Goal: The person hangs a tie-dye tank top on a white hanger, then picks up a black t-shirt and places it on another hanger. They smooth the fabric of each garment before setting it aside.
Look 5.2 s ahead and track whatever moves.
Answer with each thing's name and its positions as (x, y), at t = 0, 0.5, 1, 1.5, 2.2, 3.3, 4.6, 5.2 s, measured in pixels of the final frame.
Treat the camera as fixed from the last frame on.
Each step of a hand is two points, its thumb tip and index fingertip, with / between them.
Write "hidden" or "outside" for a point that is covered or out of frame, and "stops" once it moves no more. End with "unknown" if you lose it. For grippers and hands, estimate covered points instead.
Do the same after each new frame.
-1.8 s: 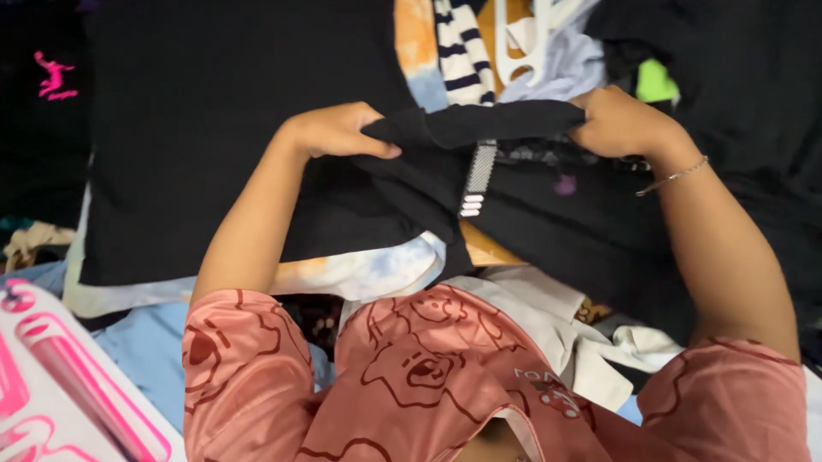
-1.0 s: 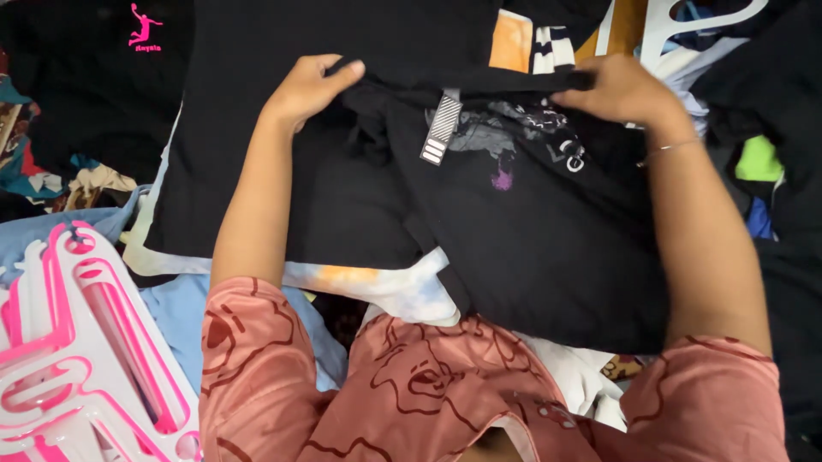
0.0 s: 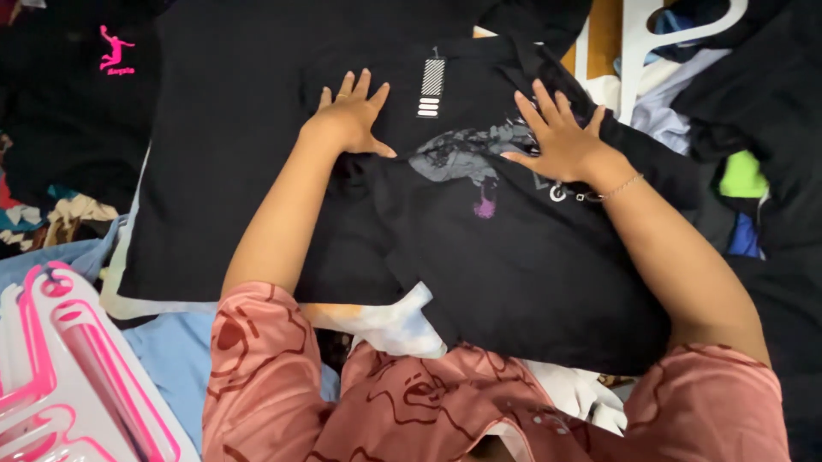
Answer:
white plastic hanger: (638, 41) (644, 30) (706, 18) (726, 15) hidden (575, 0) outside outside
left hand: (392, 158)/(384, 84) (589, 113)/(606, 73) (579, 137)/(612, 116) (582, 152)/(621, 140) (588, 93)/(595, 77) (424, 23)/(457, 36) (444, 51)/(424, 77) (444, 70)/(461, 51)
right hand: (503, 154)/(516, 94) (615, 90)/(635, 105) (728, 56)/(757, 18) (757, 35)/(780, 9) unknown

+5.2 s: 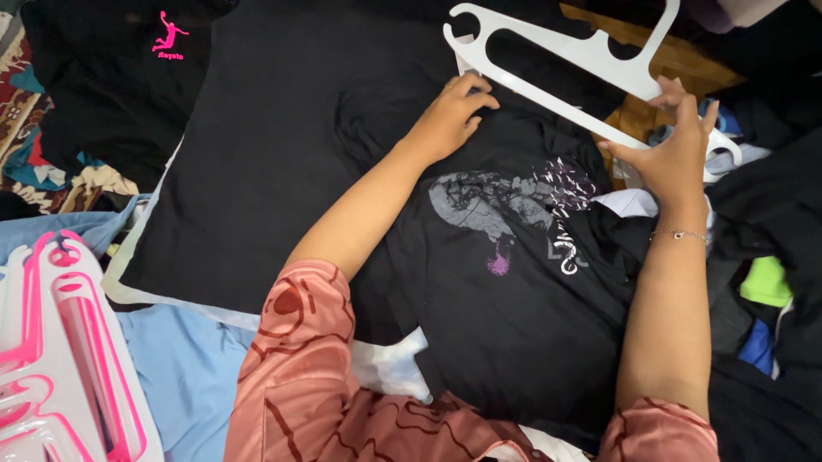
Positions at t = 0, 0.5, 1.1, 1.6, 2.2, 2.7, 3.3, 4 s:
white plastic hanger: (597, 77) (597, 83) (592, 104) (593, 103) (591, 104) (589, 100) (574, 99) (518, 81)
left hand: (478, 120)/(497, 107) (463, 100)/(461, 76) (440, 91)/(435, 78) (426, 93)/(428, 76) (396, 74)/(418, 66) (417, 71)/(412, 52) (419, 93)/(433, 49) (401, 71)/(404, 40)
right hand: (599, 143)/(653, 108) (600, 152)/(651, 114) (600, 166)/(640, 123) (601, 165)/(642, 124) (599, 166)/(639, 116) (595, 163)/(638, 120) (580, 165)/(620, 121) (533, 132)/(551, 86)

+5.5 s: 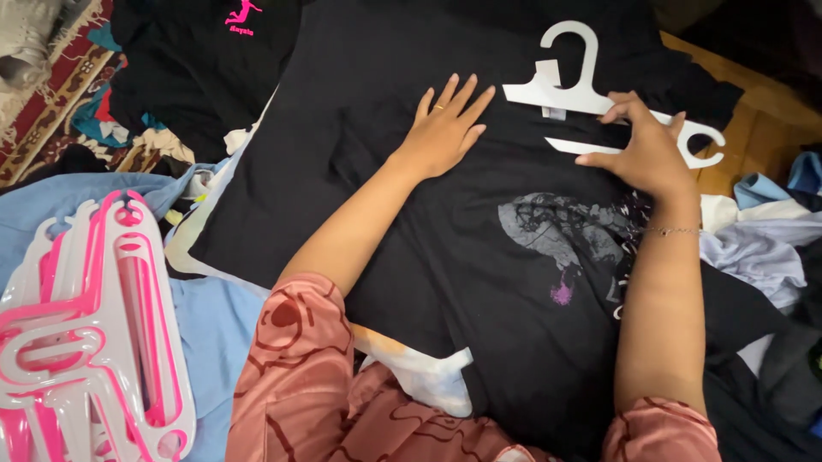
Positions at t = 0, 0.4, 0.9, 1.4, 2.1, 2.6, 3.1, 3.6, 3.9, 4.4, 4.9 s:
white plastic hanger: (578, 105) (576, 110) (552, 112) (548, 111) (545, 99) (563, 114) (540, 112) (539, 109) (524, 79) (528, 84) (536, 100)
left hand: (483, 126)/(491, 87) (485, 126)/(492, 93) (466, 99)/(482, 90) (444, 110)/(440, 79) (442, 99)/(441, 76) (464, 71)/(463, 70) (480, 52)/(480, 56) (448, 109)/(444, 74) (440, 91)/(432, 66) (443, 94)/(436, 69) (449, 102)/(448, 76)
right hand: (581, 162)/(609, 125) (577, 165)/(611, 132) (545, 168)/(579, 133) (532, 168)/(548, 145) (557, 134)/(562, 108) (622, 131)/(619, 115) (586, 131)/(580, 115) (587, 121)/(582, 111) (536, 148)/(548, 133) (591, 140)/(608, 165) (638, 161)/(670, 152)

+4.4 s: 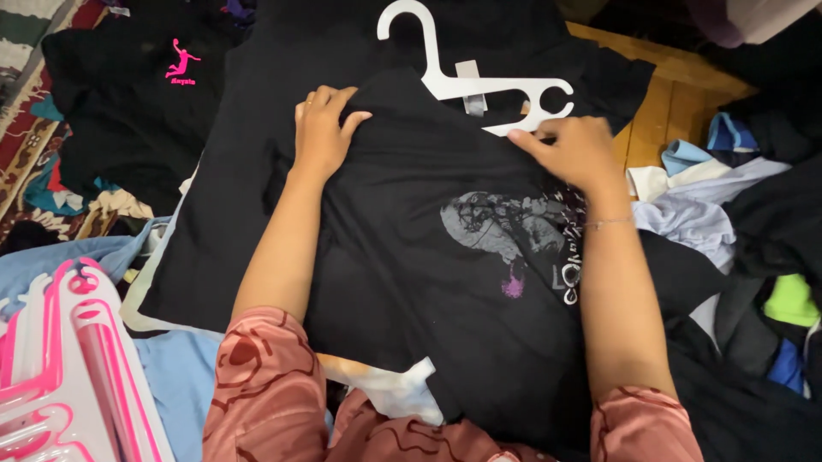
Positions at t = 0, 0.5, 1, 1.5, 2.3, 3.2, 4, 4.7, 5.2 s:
white plastic hanger: (447, 90) (456, 104) (483, 126) (495, 120) (504, 109) (504, 109) (484, 120) (488, 91) (485, 92)
left hand: (368, 112)/(357, 90) (375, 119)/(368, 95) (406, 134)/(401, 109) (372, 104)/(373, 104) (399, 141)/(392, 91) (432, 163)/(437, 130) (463, 204)/(459, 213) (467, 209)/(462, 211) (332, 117)/(323, 103)
right hand: (511, 134)/(535, 154) (562, 146)/(592, 132) (526, 128)/(547, 123) (526, 140)/(530, 119) (601, 149)/(622, 135) (582, 108)/(589, 83) (524, 153)/(539, 117) (507, 140)/(519, 82) (559, 160)/(578, 102)

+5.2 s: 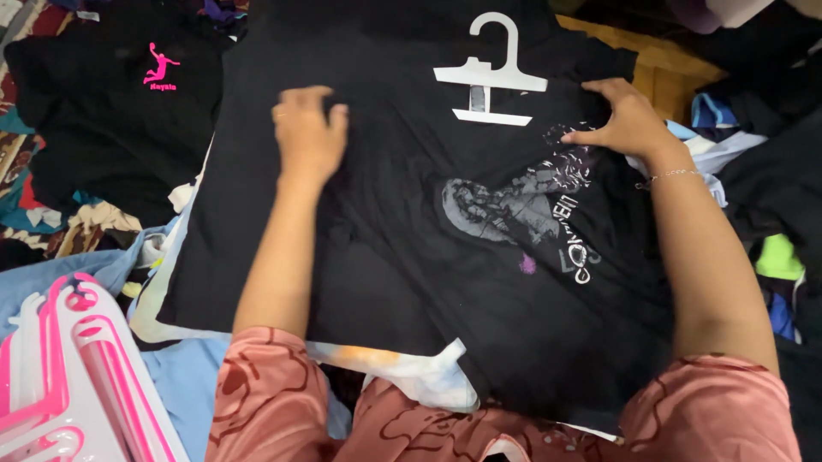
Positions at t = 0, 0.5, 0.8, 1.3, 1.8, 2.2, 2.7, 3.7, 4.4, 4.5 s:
black t-shirt with globe print: (519, 262) (513, 255) (498, 235) (479, 210) (415, 187) (387, 186) (385, 169) (405, 186) (397, 229) (397, 232)
white plastic hanger: (492, 81) (501, 53) (444, 21) outside outside outside outside hidden hidden hidden
left hand: (347, 110)/(336, 98) (344, 140)/(316, 132) (331, 132)/(290, 151) (396, 190)/(423, 200) (256, 136)/(266, 130) (217, 107)/(223, 105) (214, 127)/(216, 133) (263, 137)/(248, 154) (248, 218)/(261, 220) (249, 232)/(267, 227)
right hand: (567, 142)/(580, 87) (579, 112)/(586, 50) (529, 67)/(530, 9) (506, 39)/outside (486, 41)/outside (450, 22)/outside outside (511, 121)/(514, 111) (546, 227)/(536, 223) (539, 256)/(528, 246)

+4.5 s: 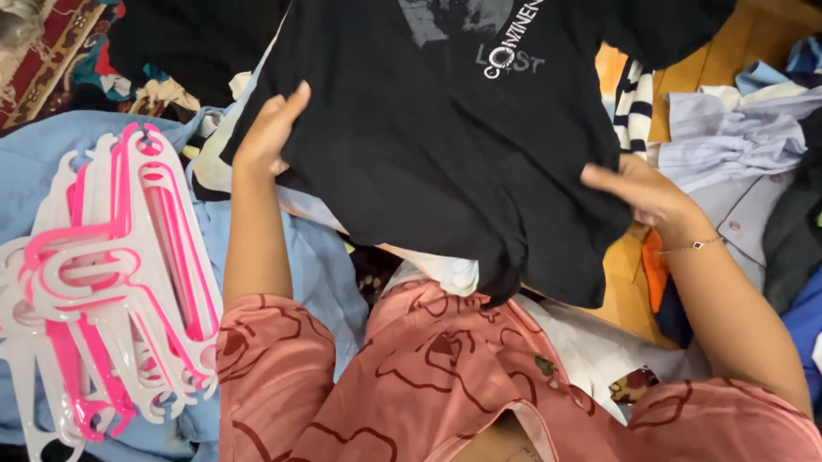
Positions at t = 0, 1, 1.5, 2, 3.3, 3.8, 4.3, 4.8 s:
black t-shirt with globe print: (450, 122) (411, 120) (409, 124) (401, 122) (429, 104) (434, 94) (432, 82) (436, 90)
left hand: (310, 88)/(325, 96) (230, 119)/(236, 109) (233, 117)/(240, 111) (166, 94)/(168, 91) (612, 95)/(557, 113) (592, 113)/(576, 121) (575, 12)/outside (584, 25)/outside
right hand: (588, 171)/(576, 168) (532, 140)/(523, 143) (515, 185)/(501, 180) (625, 154)/(596, 163) (657, 41)/(680, 54) outside/(747, 3) outside outside

